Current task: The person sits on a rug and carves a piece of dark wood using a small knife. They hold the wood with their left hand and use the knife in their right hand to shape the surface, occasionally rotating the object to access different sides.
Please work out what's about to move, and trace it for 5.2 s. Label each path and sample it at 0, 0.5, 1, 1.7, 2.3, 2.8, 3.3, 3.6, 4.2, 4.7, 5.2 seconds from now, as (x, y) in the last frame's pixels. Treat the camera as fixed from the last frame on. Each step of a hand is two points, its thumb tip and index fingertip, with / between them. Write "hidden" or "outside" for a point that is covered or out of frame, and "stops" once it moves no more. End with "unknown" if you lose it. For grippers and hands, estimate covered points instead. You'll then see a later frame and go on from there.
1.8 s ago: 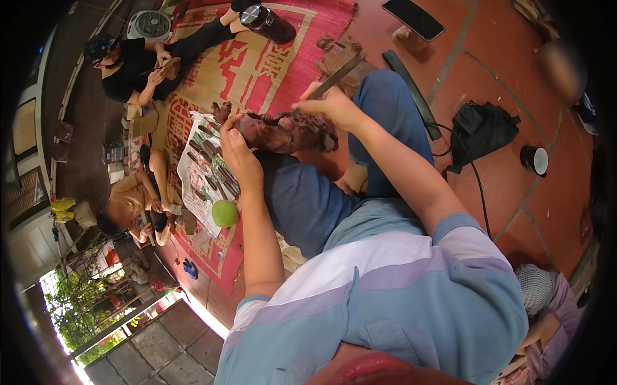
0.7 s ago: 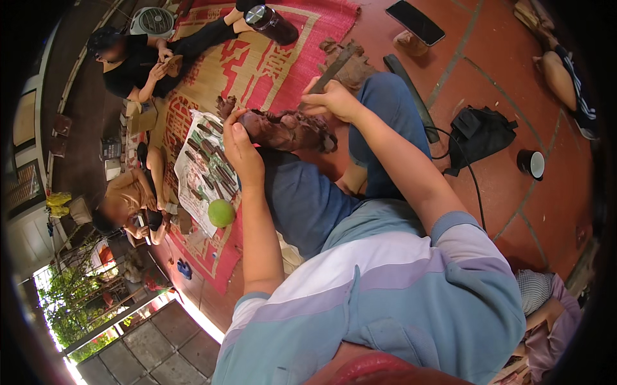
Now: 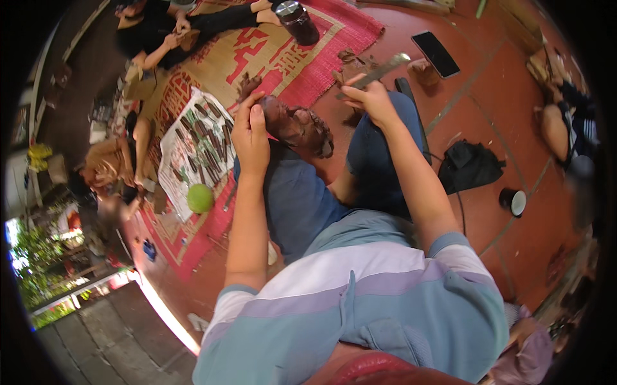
flat steel carving knife: (376, 74) (428, 86) (384, 101) (345, 115) (338, 120) (348, 112) (358, 101) (351, 97) (333, 101) (334, 78) (327, 64)
left hand: (254, 108)/(259, 97) (266, 195)/(246, 178) (234, 189)/(236, 179) (271, 64)/(275, 65) (266, 66)/(265, 61) (264, 67)/(265, 62) (262, 68)/(263, 64) (263, 68)/(264, 65) stops
right hand: (346, 89)/(348, 86) (404, 81)/(403, 80) (345, 105)/(345, 100) (316, 112)/(314, 111) (312, 116)/(312, 114) (314, 115)/(314, 114) (321, 109)/(321, 108) (314, 112)/(315, 109) (304, 111)/(307, 104) (308, 108)/(312, 102) (307, 105)/(310, 99)

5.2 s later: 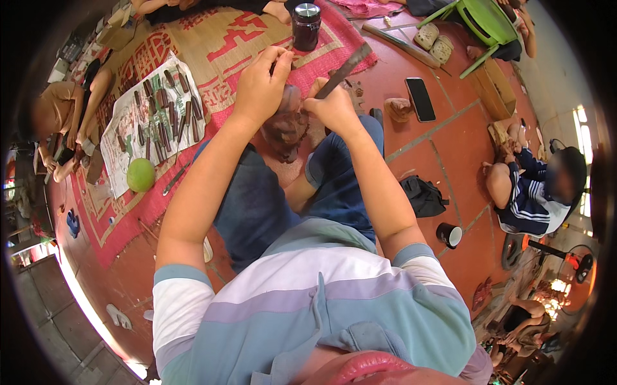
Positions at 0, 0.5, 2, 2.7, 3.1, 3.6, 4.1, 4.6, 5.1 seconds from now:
dark wooden statue: (285, 123) (285, 121) (275, 119) (282, 115) (283, 115) (267, 113) (278, 109) (281, 118) (285, 116)
flat steel carving knife: (337, 76) (331, 66) (326, 115) (399, 123) (396, 127) (396, 126) (393, 129) (392, 133) (381, 154)
left hand: (290, 56)/(287, 56) (288, 55)/(285, 56) (279, 53)/(279, 58) (266, 67)/(266, 54) (260, 83)/(262, 67) (231, 89)/(229, 88) (241, 75)/(244, 86) (244, 106)/(238, 100) (167, 191)/(175, 187)
right hand: (302, 106)/(307, 102) (300, 101)/(303, 97) (297, 117)/(300, 115) (362, 113)/(367, 115) (363, 112)/(369, 116) (364, 111)/(370, 112) (362, 113)/(366, 111) (361, 113)/(366, 111) (349, 133)/(354, 137)

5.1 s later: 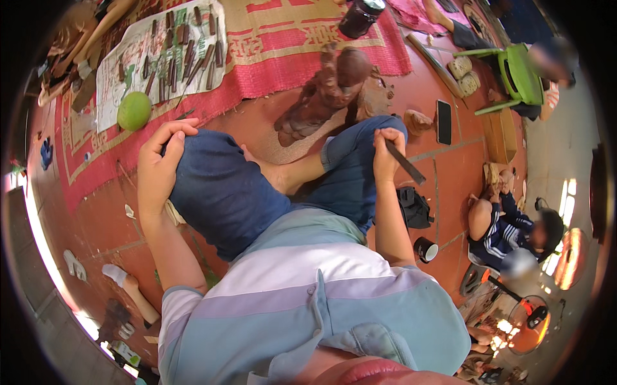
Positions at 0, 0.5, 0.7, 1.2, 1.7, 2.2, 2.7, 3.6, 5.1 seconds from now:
dark wooden statue: (326, 94) (326, 94) (326, 94) (326, 94) (326, 94) (326, 94) (326, 94) (326, 94) (353, 75)
flat steel carving knife: (403, 161) (337, 159) (359, 152) (400, 151) (344, 158) (309, 163) (318, 146) (357, 154) (335, 144)
left hand: (181, 133)/(192, 131) (215, 173)/(208, 159) (294, 174)/(287, 161) (301, 151)/(300, 123) (304, 151)/(305, 138) (309, 165)/(312, 177) (292, 159)/(294, 155) (304, 144)/(302, 121) (360, 85)/(358, 52)
right hand: (379, 131)/(383, 136) (320, 155)/(323, 152) (341, 143)/(344, 146) (401, 141)/(399, 142) (323, 155)/(326, 154) (313, 159)/(303, 150) (307, 140)/(304, 134) (341, 142)/(338, 141) (320, 141)/(325, 141)

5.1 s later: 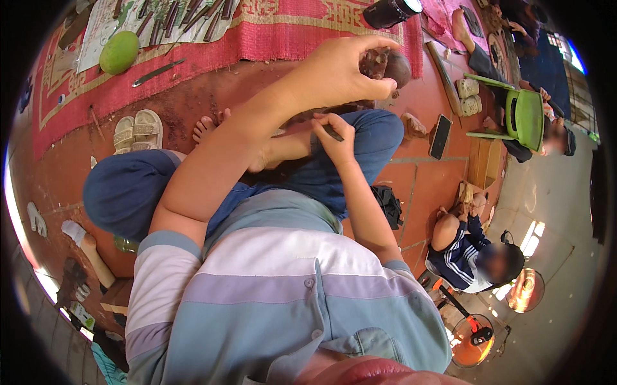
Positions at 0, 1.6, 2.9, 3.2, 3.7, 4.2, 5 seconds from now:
dark wooden statue: (378, 69) (340, 84) stops
flat steel carving knife: (330, 130) (316, 123) (314, 122) (317, 119) (328, 124) (316, 116) (331, 126)
left hand: (390, 87)/(398, 50) (374, 51)/(389, 41) (377, 52)/(390, 43) (375, 53)/(390, 45) (377, 54)/(389, 46) (378, 56)/(391, 46) (371, 52)/(385, 42)
right hand: (315, 124)/(319, 125) (304, 118)/(308, 117) (301, 119)/(304, 117) (305, 119)/(308, 117) (315, 120)/(318, 119) (302, 113)/(305, 112) (317, 122)/(320, 120)

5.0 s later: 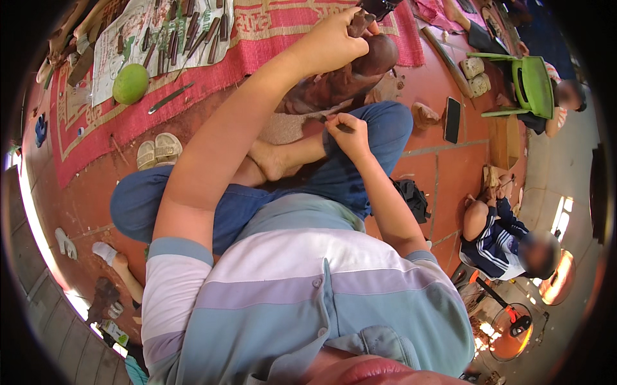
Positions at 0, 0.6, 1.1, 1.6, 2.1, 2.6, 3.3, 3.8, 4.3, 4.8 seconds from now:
dark wooden statue: (339, 82) (336, 83) (343, 79) (339, 83) (341, 77) (341, 80) (342, 78) (340, 82) (347, 80) (328, 70)
flat steel carving knife: (340, 126) (341, 128) (317, 126) (336, 125) (315, 117) (325, 124) (315, 115) (332, 122) (385, 128) (402, 117)
left hand: (357, 45)/(369, 33) (357, 46)/(370, 34) (351, 39)/(363, 27) (357, 46)/(367, 34) (352, 39)/(364, 30) (347, 39)/(362, 29) (348, 42)/(361, 32) (345, 40)/(358, 31) (322, 31)/(334, 18) (290, 131)/(292, 102)
right hand: (327, 124)/(330, 122) (328, 126)/(330, 123) (306, 127)/(307, 122) (320, 123)/(324, 120) (303, 118)/(306, 114) (309, 126)/(313, 122) (300, 117)/(303, 110) (316, 121)/(320, 119) (369, 122)/(368, 122) (405, 113)/(402, 113)

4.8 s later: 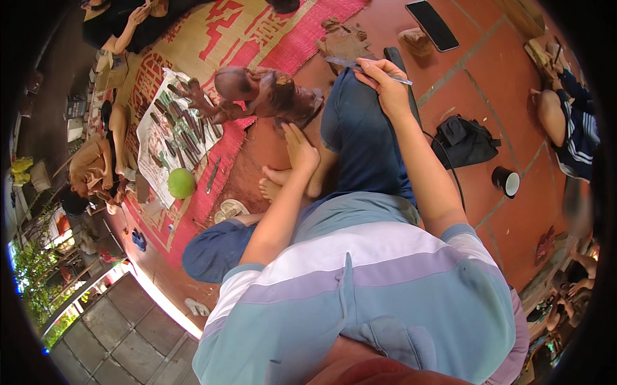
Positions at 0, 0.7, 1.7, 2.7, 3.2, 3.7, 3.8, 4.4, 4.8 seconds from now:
dark wooden statue: (265, 96) (265, 96) (272, 89) (258, 94) (248, 94) (240, 95) (239, 95) (238, 90) (245, 92)
flat steel carving knife: (368, 70) (366, 74) (389, 79) (305, 124) (296, 122) (308, 129) (298, 123) (294, 114) (301, 113)
left hand: (310, 145)/(292, 123) (314, 179)/(317, 163) (221, 78)/(224, 71) (225, 83)/(212, 90) (216, 91)/(208, 90) (205, 92)/(191, 80) (205, 93)/(195, 81) (208, 87)/(205, 79) (216, 87)/(213, 79)
right hand: (367, 64)/(366, 66) (358, 71)/(356, 73) (371, 67)/(376, 71) (290, 124)/(302, 125) (287, 133)/(298, 124) (270, 118)/(273, 116) (274, 120)/(280, 118) (273, 116)/(275, 111) (275, 110)/(279, 109)

